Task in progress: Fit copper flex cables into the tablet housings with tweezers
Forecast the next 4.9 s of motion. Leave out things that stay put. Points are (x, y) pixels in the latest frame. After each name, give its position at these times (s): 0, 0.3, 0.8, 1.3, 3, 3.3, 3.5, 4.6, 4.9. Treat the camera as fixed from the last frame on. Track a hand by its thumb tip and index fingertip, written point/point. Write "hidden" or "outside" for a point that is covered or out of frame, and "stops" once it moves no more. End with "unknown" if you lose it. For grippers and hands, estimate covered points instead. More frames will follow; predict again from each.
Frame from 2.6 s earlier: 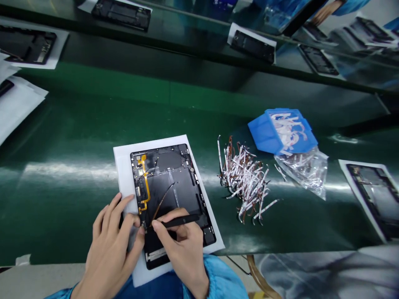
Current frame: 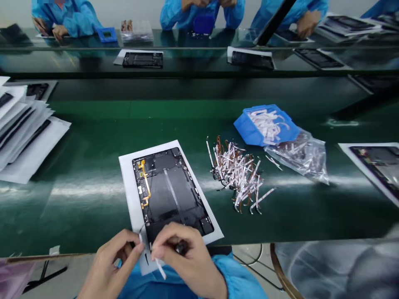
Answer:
black tablet housing: (171, 196) (171, 196) (171, 196) (171, 196) (171, 196) (167, 200) (165, 191) (166, 203) (166, 203)
white foam sheet: (131, 195) (131, 195) (131, 195) (131, 195) (131, 195) (132, 180) stops
black tweezers: (180, 247) (168, 237) (168, 234) (165, 238) hidden (181, 203) (150, 222) (170, 180) (170, 180)
copper flex cable: (143, 238) (145, 235) (147, 233) (149, 231) hidden hidden hidden (156, 201) (157, 199)
white backing strip: (160, 267) (154, 244) (155, 244) hidden hidden hidden hidden hidden hidden
left hand: (143, 245)/(143, 250) (142, 233)/(141, 233) (145, 238)/(152, 231) (147, 240)/(156, 229) unknown
right hand: (149, 243)/(147, 250) (154, 234)/(147, 221) (153, 232)/(150, 234) (161, 233)/(153, 235) (309, 106)/(303, 114) (179, 187)/(169, 175) (148, 207)/(132, 206) (158, 182)/(157, 179) (158, 181)/(158, 178)

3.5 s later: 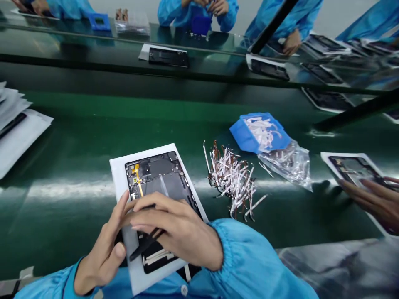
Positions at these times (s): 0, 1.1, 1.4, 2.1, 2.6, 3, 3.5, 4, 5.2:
black tablet housing: (161, 199) (160, 212) (160, 212) (160, 212) (160, 212) (160, 212) (162, 212) (162, 207) (162, 207)
white foam sheet: (120, 187) (123, 188) (123, 188) (123, 188) (123, 188) (123, 188) (120, 180) (127, 202) (127, 202)
black tweezers: (146, 243) (167, 190) (167, 189) (162, 189) (158, 186) (158, 187) (165, 181) stops
copper flex cable: hidden (151, 212) (151, 211) (151, 208) (151, 207) (151, 207) (151, 200) (151, 201) (148, 211)
left hand: (122, 243)/(123, 194) (129, 268)/(145, 230) (133, 264)/(145, 230) (132, 247)/(151, 225) (130, 237)/(152, 223) (131, 240)/(151, 224) (146, 238)/(151, 205) (150, 210)/(156, 187) (144, 195)/(149, 176)
right hand: (143, 224)/(125, 224) (154, 191)/(153, 189) (154, 190)/(154, 187) (154, 189)/(153, 187) (155, 185)/(151, 184) (155, 186)/(151, 184) (163, 181)/(157, 166) (163, 178)/(156, 173) (165, 177)/(159, 173)

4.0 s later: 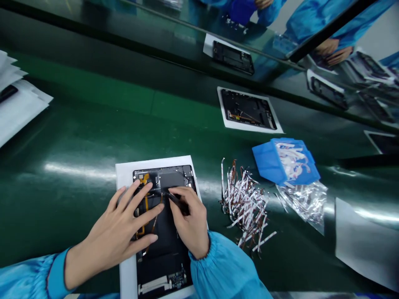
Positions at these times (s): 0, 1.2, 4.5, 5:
black tweezers: (176, 200) (179, 201) (251, 236) (347, 160)
copper flex cable: (155, 220) (152, 232) (166, 242) (166, 242)
left hand: (152, 229)/(164, 205) (149, 213)/(157, 192) unknown
right hand: (174, 196)/(167, 191) (177, 198)/(171, 192) (248, 229)/(241, 234) (343, 148)/(315, 154)

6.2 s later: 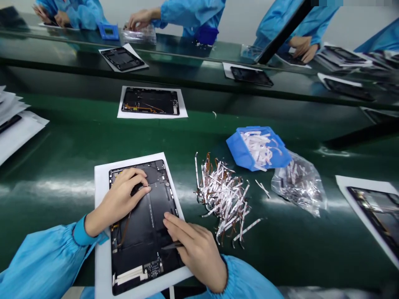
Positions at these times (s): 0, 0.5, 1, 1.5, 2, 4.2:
black tablet housing: (146, 224) (145, 224) (146, 224) (146, 224) (141, 217) (165, 94)
white foam sheet: (103, 253) (103, 255) (103, 256) (103, 256) (101, 212) (163, 114)
black tweezers: (172, 246) (173, 246) (160, 229) (150, 214) (166, 198) (209, 205)
right hand: (181, 231)/(163, 222) (183, 231)/(163, 222) (169, 254)/(156, 237) (153, 204)/(142, 194) (164, 188)/(153, 180) (210, 183)/(193, 182)

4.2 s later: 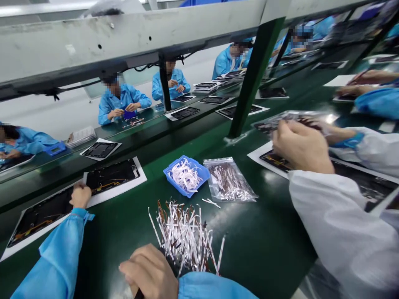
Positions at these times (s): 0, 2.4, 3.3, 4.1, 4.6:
black tablet housing: (112, 176) outside outside outside outside
white foam sheet: (118, 190) hidden outside outside outside
black tweezers: (138, 293) outside (167, 230) (127, 293) outside
left hand: (88, 182)/(82, 183) outside outside/(82, 295) outside outside
right hand: (131, 267)/(121, 275) outside (168, 237)/(166, 232) (131, 283)/(120, 271) (123, 295)/(105, 296)

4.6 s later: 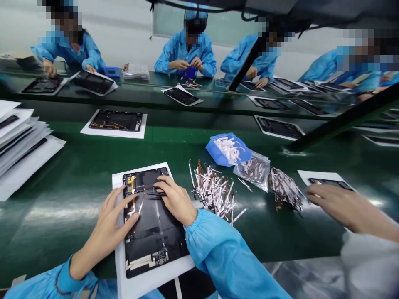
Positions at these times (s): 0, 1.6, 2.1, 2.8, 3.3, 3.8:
black tablet housing: (154, 221) hidden (148, 123) stops
white foam sheet: (120, 259) hidden (148, 134) stops
black tweezers: (156, 194) (188, 172) (186, 175) (114, 169) (110, 174) (110, 177)
right hand: (166, 192)/(154, 186) (191, 165)/(187, 162) (188, 168)/(184, 164) (119, 168)/(118, 166) (117, 175)/(118, 171) (118, 178)/(118, 171)

